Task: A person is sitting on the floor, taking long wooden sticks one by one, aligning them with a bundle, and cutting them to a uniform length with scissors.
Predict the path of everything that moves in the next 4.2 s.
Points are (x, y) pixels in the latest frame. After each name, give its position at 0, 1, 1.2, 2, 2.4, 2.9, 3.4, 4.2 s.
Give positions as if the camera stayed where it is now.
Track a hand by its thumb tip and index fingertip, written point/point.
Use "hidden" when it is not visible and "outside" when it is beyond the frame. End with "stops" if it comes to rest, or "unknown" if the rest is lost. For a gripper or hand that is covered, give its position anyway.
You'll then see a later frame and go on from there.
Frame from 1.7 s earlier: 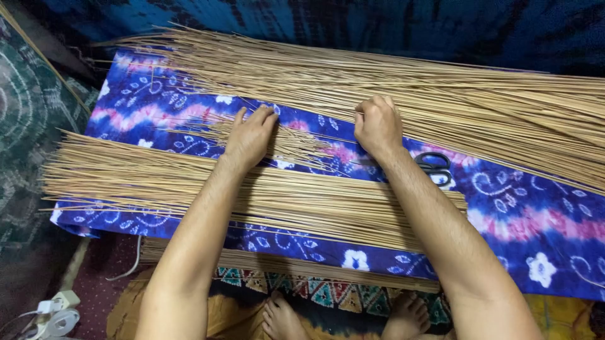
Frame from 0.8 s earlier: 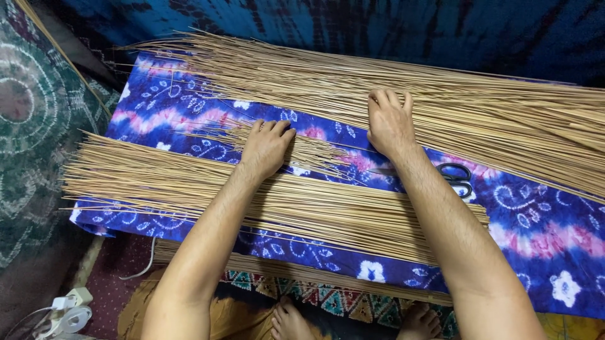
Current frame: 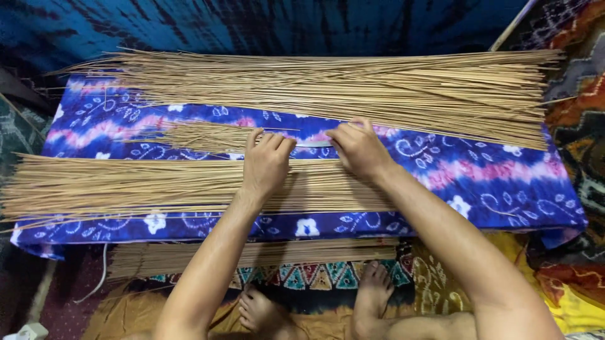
long thin wooden stick: (304, 145) (297, 163) (260, 159) (199, 162) (190, 162) (197, 160) stops
left hand: (289, 145)/(294, 145) (266, 175)/(275, 171) (236, 170)/(246, 164) (271, 168)/(276, 166) (267, 160)/(276, 159) (265, 168)/(269, 167) stops
right hand: (330, 141)/(326, 137) (341, 174)/(341, 172) (376, 156)/(377, 154) (357, 163)/(358, 158) (383, 155)/(382, 149) (384, 162)/(379, 156) stops

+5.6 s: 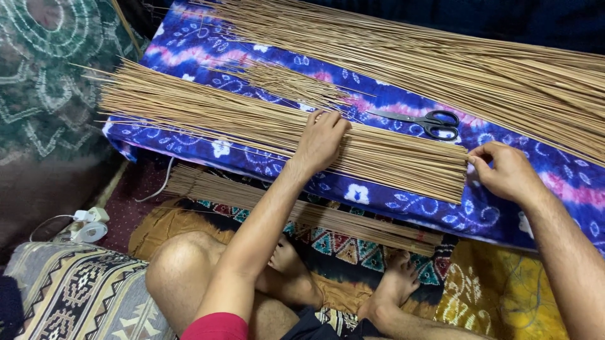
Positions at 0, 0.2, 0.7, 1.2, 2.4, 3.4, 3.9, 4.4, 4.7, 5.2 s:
long thin wooden stick: (269, 109) (269, 104) (281, 102) (283, 102) (280, 102) (276, 102) (264, 117) hidden hidden hidden
left hand: (340, 134)/(347, 129) (335, 138)/(342, 130) (336, 130)/(344, 127) (335, 135)/(337, 133) (337, 123)/(341, 123) (339, 126)/(339, 123) (338, 110)/(337, 107) (341, 111)/(339, 108) (340, 115)/(338, 112) (341, 121)/(341, 117)
right hand: (470, 157)/(469, 161) (469, 161)/(463, 156) (463, 167)/(460, 157) (465, 166)/(464, 157) (467, 160)/(463, 154) (468, 143)/(468, 142) (416, 104)/(419, 103) (413, 98)/(415, 95) (420, 101)/(423, 96) (438, 107)/(437, 101)

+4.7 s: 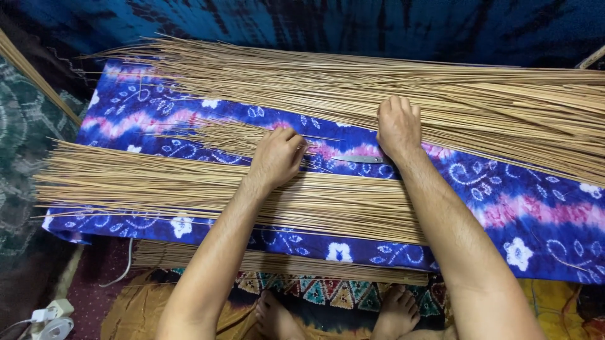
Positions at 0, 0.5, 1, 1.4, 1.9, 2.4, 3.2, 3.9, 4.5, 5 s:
long thin wooden stick: hidden hidden (343, 151) (313, 156) (342, 163) (277, 156) (231, 157) (238, 158) (236, 159) (231, 159)
left hand: (304, 150)/(302, 147) (306, 157)/(305, 153) (341, 154)/(340, 149) (297, 166)/(299, 165) (327, 170)/(330, 172) (332, 172)/(336, 167) (318, 161)/(318, 164) (313, 168)/(313, 167) (307, 172)/(311, 171) (303, 178)/(307, 174)
right hand: (382, 120)/(384, 115) (400, 124)/(398, 119) (378, 161)/(371, 155) (420, 164)/(420, 159) (383, 175)/(383, 173) (409, 173)/(407, 169) (445, 173)/(443, 170) (436, 175)/(434, 170) (435, 178)/(432, 174) (437, 180)/(433, 175)

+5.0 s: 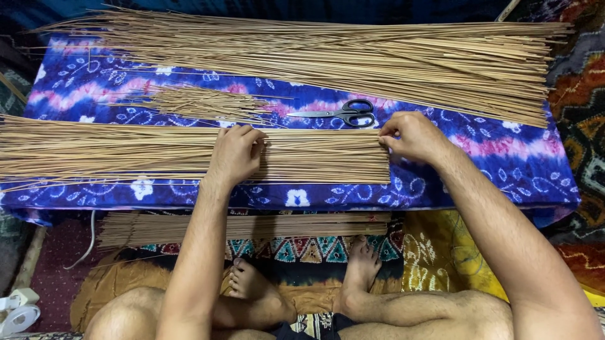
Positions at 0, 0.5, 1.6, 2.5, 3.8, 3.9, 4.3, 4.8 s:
long thin wooden stick: (184, 132) (185, 133) (179, 160) (180, 157) (197, 136) (196, 137) (225, 144) (212, 143)
long thin wooden stick: (184, 130) (185, 132) (179, 158) (180, 155) (197, 134) (196, 135) (225, 142) (211, 141)
left hand: (260, 147)/(264, 143) (264, 152)/(266, 142) (266, 181)/(261, 179) (263, 176)/(261, 174) (268, 126)/(268, 127) (268, 126)/(268, 127) (304, 145)/(302, 147) (313, 144)/(313, 150)
right hand: (384, 139)/(382, 135) (380, 144)/(379, 142) (376, 178)/(377, 178) (380, 174)/(380, 175) (399, 102)/(407, 94) (399, 103)/(405, 96) (333, 143)/(325, 130) (338, 150)/(336, 150)

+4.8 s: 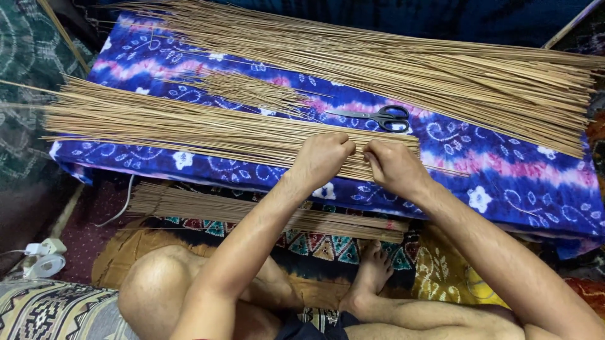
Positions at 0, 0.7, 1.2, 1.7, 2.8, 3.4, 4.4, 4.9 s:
long thin wooden stick: (251, 134) (320, 139) (345, 142) (379, 162) (418, 193) (417, 191) (360, 168) (333, 148)
long thin wooden stick: (251, 132) (321, 138) (345, 140) (379, 160) (418, 191) (417, 189) (360, 166) (333, 146)
left hand: (346, 149)/(345, 155) (346, 151)/(343, 156) (319, 137)/(320, 140) (327, 146)/(330, 150) (325, 147)/(327, 151) (329, 148)/(333, 154) (269, 112)/(295, 107) (240, 116)/(281, 102)
right hand: (369, 159)/(367, 158) (367, 165)/(364, 159) (386, 163)/(385, 161) (379, 167)/(375, 167) (365, 173)/(361, 167) (365, 172)/(360, 168) (352, 159)/(340, 155) (301, 131)/(294, 130)

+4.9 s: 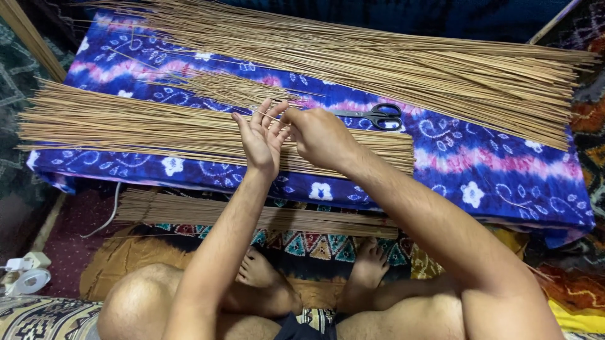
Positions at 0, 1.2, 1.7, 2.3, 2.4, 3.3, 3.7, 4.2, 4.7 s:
long thin wooden stick: (326, 144) (347, 176) (347, 174) (346, 171) (347, 171) (344, 173) (342, 176) (329, 178) (336, 187)
long thin wooden stick: (326, 143) (348, 175) (348, 173) (347, 170) (348, 170) (345, 172) (343, 175) (330, 178) (337, 186)
left hand: (228, 115)/(270, 99) (285, 120)/(296, 108) (286, 120)/(292, 107) (286, 117)/(288, 110) (287, 117)/(289, 111) (273, 109)/(283, 102) (270, 109)/(277, 98) (277, 122)/(287, 114) (288, 125)/(298, 118)
right hand: (293, 128)/(286, 128) (350, 173)/(341, 175) (348, 174)/(339, 172) (351, 174)/(339, 171) (352, 174)/(339, 170) (348, 177)/(336, 174) (346, 178)/(335, 177) (392, 115)/(391, 110) (399, 124)/(397, 113)

